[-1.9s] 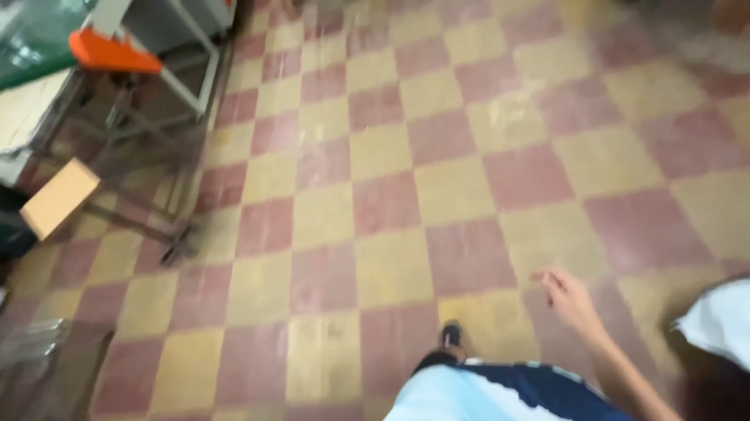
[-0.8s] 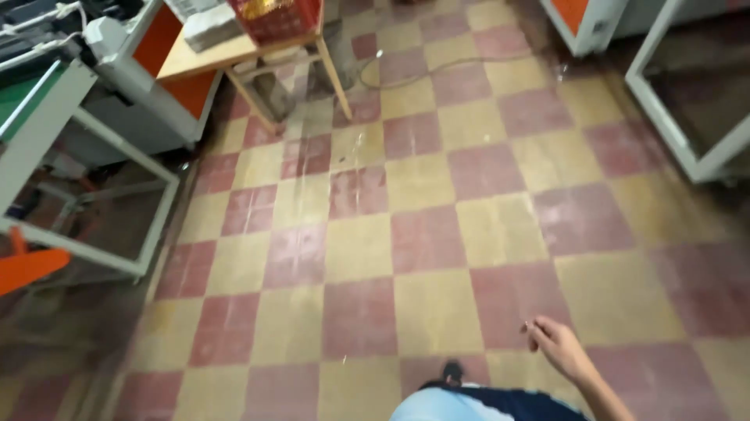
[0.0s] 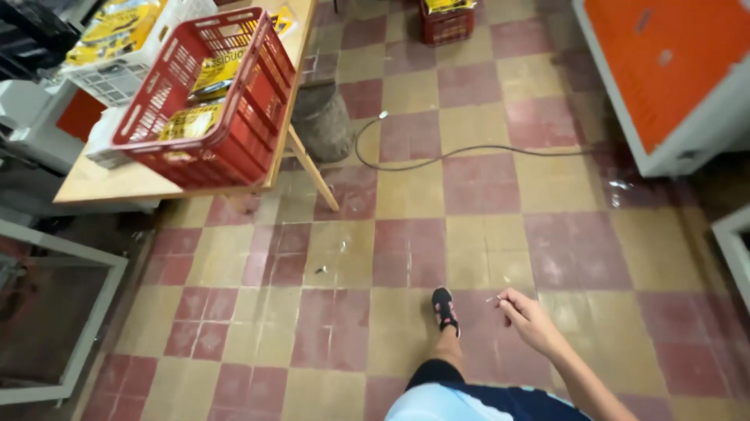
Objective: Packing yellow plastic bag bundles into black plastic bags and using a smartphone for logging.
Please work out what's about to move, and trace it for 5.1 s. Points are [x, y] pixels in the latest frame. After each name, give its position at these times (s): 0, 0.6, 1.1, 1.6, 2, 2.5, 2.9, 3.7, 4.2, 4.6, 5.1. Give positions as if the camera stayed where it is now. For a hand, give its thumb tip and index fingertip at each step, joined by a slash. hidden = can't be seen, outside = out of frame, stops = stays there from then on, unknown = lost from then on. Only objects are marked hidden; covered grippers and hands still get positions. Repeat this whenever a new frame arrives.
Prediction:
metal Allen key: [492, 299] [510, 98] outside outside outside outside outside outside outside outside outside
left hand: [382, 392]/[378, 389] [417, 65]/[416, 75] [373, 25]/[373, 38] outside outside outside outside outside outside outside outside
right hand: [502, 304]/[495, 311] [504, 80]/[502, 85] outside outside outside outside outside outside outside outside outside

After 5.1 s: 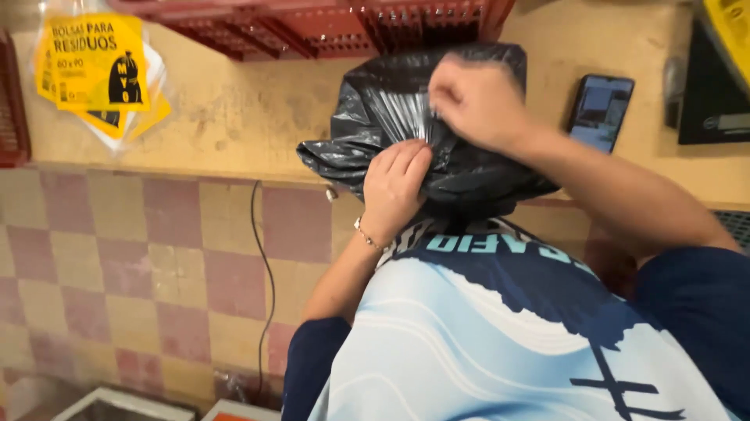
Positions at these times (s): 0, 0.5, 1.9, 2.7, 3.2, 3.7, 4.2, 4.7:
black plastic bag package: [428, 129] [426, 129] [463, 119] [453, 117] [454, 112] [451, 112] [420, 114] [421, 131]
metal Allen key: [431, 119] hidden hidden [631, 31] stops
left hand: [414, 164]/[430, 150] [405, 161]/[423, 138] [419, 141]/[421, 131] [414, 144]/[422, 122] [415, 138]/[428, 118] [410, 143]/[432, 126] [395, 138]/[400, 135] [357, 125]/[339, 111]
right hand: [443, 80]/[444, 83] [483, 125]/[473, 128] unknown

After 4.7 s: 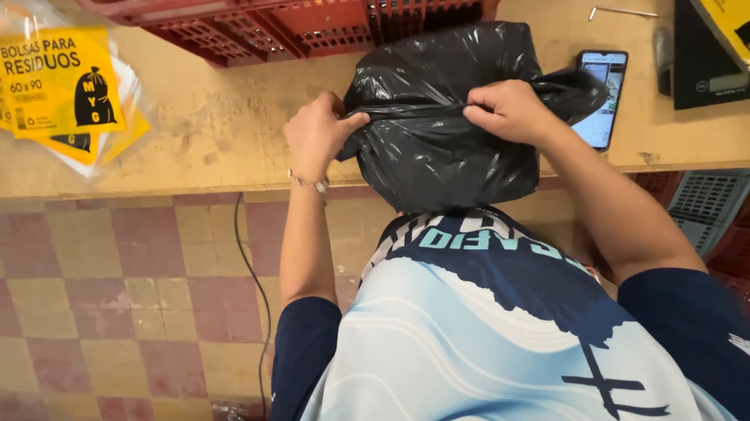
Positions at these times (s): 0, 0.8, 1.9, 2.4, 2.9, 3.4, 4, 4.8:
black plastic bag package: [445, 119] [446, 108] [451, 109] [451, 109] [444, 115] [448, 117] [432, 127] [423, 130]
left hand: [369, 123]/[349, 110] [432, 151]/[417, 135] [409, 134]/[381, 142] [417, 122]/[346, 101] [399, 135]/[348, 128] [404, 138]/[356, 145] [402, 140]/[355, 144] [391, 143]/[344, 155]
right hand: [464, 113]/[472, 113] [464, 116]/[475, 119] [483, 104]/[499, 104] [479, 105]/[535, 63] [487, 107]/[515, 118] [505, 127]/[517, 151] [578, 127]/[573, 122] [639, 86]/[633, 79]

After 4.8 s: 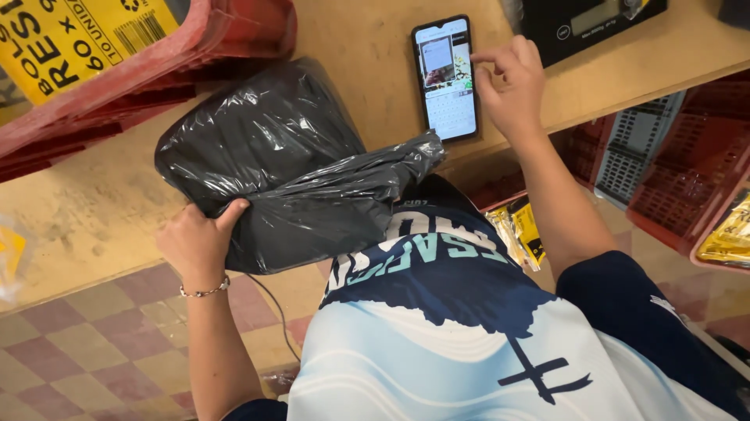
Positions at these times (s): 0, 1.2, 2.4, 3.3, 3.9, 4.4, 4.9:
right hand: [483, 65]/[473, 60] [445, 96]/[451, 78] [444, 103]/[455, 65] [470, 90]/[481, 67] [466, 94]/[477, 69] stops

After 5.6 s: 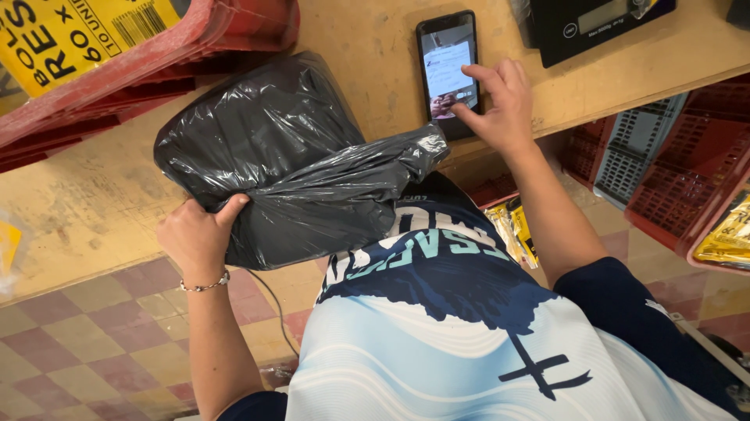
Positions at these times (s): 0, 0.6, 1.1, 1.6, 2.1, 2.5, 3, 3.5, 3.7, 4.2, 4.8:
right hand: [452, 104]/[465, 69] [451, 104]/[465, 70] [451, 104]/[466, 70] [447, 101]/[455, 72] [466, 92]/[479, 62] [468, 93]/[481, 62] [462, 97]/[476, 66] stops

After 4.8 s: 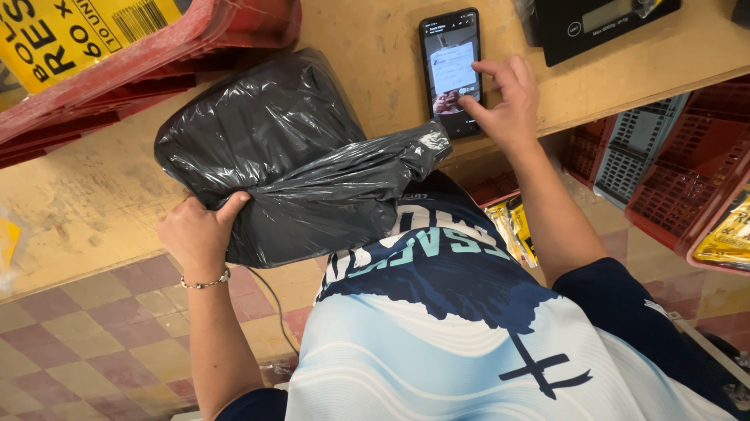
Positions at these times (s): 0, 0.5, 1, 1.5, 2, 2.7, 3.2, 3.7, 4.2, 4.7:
left hand: [247, 195]/[202, 229] [248, 196]/[203, 229] [248, 195]/[202, 228] [249, 195]/[202, 227] [248, 196]/[202, 228] [248, 194]/[203, 226] [252, 195]/[207, 215] [251, 195]/[207, 214] [251, 195]/[207, 215] [251, 192]/[206, 224]
right hand: [461, 95]/[473, 68] [459, 96]/[472, 69] [457, 96]/[471, 68] [450, 95]/[464, 68] [446, 94]/[455, 70] [452, 95]/[460, 72] [481, 134]/[480, 127] [473, 144]/[478, 133] [472, 141]/[474, 129] [504, 90]/[474, 75]

